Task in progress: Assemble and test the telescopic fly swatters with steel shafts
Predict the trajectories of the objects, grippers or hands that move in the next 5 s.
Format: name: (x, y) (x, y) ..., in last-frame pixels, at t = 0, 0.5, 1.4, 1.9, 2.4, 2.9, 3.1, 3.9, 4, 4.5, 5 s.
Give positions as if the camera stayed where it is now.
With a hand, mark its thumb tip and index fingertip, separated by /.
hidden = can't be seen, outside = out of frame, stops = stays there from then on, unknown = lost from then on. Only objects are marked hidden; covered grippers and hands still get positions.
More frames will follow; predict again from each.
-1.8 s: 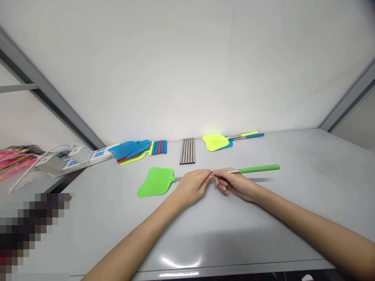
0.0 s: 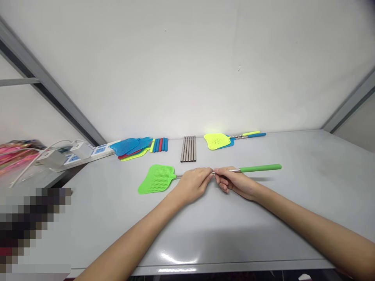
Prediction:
green telescopic fly swatter: (213, 173) (212, 172) (213, 172) (212, 170) (209, 168) (209, 167) (209, 167) (208, 166) (207, 166) (206, 165) (212, 168)
left hand: (212, 176)/(212, 181) (212, 176)/(212, 181) (212, 175)/(211, 180) (211, 172)/(205, 174) (208, 169)/(201, 170) (206, 167)/(200, 169) (205, 167)/(199, 168) (200, 166)/(195, 168) (199, 165)/(195, 167) (196, 164)/(191, 167) (203, 170)/(202, 171)
right hand: (217, 169)/(219, 182) (217, 169)/(219, 181) (217, 169)/(219, 182) (217, 168)/(225, 179) (216, 165)/(223, 177) (217, 165)/(222, 177) (217, 165)/(222, 177) (217, 164)/(221, 177) (217, 164)/(221, 177) (217, 164)/(222, 177) (222, 164)/(226, 177)

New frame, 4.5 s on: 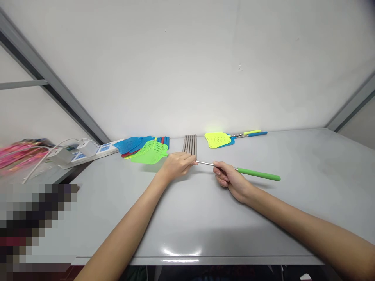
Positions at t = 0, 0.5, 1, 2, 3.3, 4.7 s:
green telescopic fly swatter: (205, 163) (212, 166) (213, 171) (210, 171) (214, 171) (201, 149)
left hand: (195, 162)/(191, 165) (203, 168)/(201, 169) (211, 175)/(212, 175) (210, 173)/(206, 178) (211, 176)/(210, 181) (205, 150)/(198, 155)
right hand: (216, 162)/(220, 174) (221, 162)/(224, 174) (217, 167)/(219, 181) (214, 167)/(216, 181) (215, 165)/(221, 178) (216, 147)/(226, 151)

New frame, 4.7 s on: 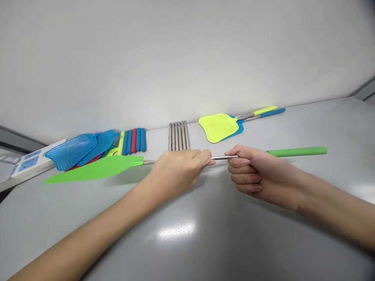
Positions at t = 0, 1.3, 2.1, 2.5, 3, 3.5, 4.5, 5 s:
green telescopic fly swatter: (202, 159) (200, 153) (205, 151) (209, 151) (206, 152) (196, 170) (204, 177) (205, 175)
left hand: (210, 162)/(197, 168) (192, 154)/(187, 158) (189, 152)/(182, 156) (193, 154)/(186, 157) (200, 157)/(189, 160) (205, 177)/(208, 179) (215, 180)/(210, 183) (213, 179)/(210, 183)
right hand: (229, 155)/(251, 163) (239, 153)/(260, 160) (239, 151)/(259, 158) (240, 150)/(260, 155) (238, 148)/(259, 155) (226, 158)/(245, 173) (224, 163)/(233, 185) (224, 164)/(232, 185)

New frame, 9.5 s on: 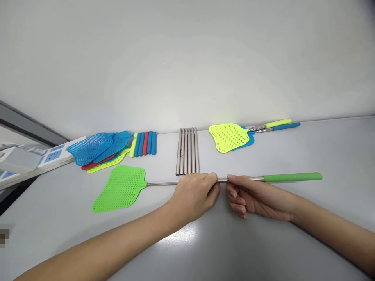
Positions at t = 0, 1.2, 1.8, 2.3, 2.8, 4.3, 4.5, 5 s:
left hand: (214, 184)/(209, 191) (216, 186)/(212, 191) (218, 187)/(212, 190) (219, 187)/(213, 191) (220, 187)/(214, 190) (224, 194)/(229, 180) (232, 211)/(240, 204) (231, 211)/(231, 214)

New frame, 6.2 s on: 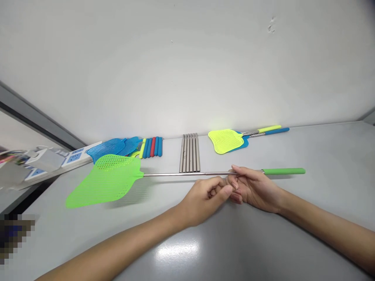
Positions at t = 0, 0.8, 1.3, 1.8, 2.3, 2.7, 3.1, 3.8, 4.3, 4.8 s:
green telescopic fly swatter: (198, 174) (194, 188) (196, 188) (196, 188) (198, 184) (201, 178) (204, 177) (200, 173) (203, 168) (202, 167)
left hand: (229, 187)/(231, 198) (218, 175)/(223, 197) (222, 176)/(220, 196) (220, 175)/(222, 196) (220, 173)/(223, 194) (218, 168)/(222, 187) (218, 170)/(219, 186) (204, 157)/(212, 183) (196, 151)/(204, 180) (196, 152)/(200, 180)
right hand: (233, 166)/(238, 188) (229, 177)/(238, 197) (229, 177)/(236, 198) (229, 174)/(236, 196) (230, 174)/(236, 196) (229, 172)/(234, 194) (231, 172)/(237, 192) (230, 166)/(237, 186) (233, 163)/(249, 176) (232, 163)/(249, 174)

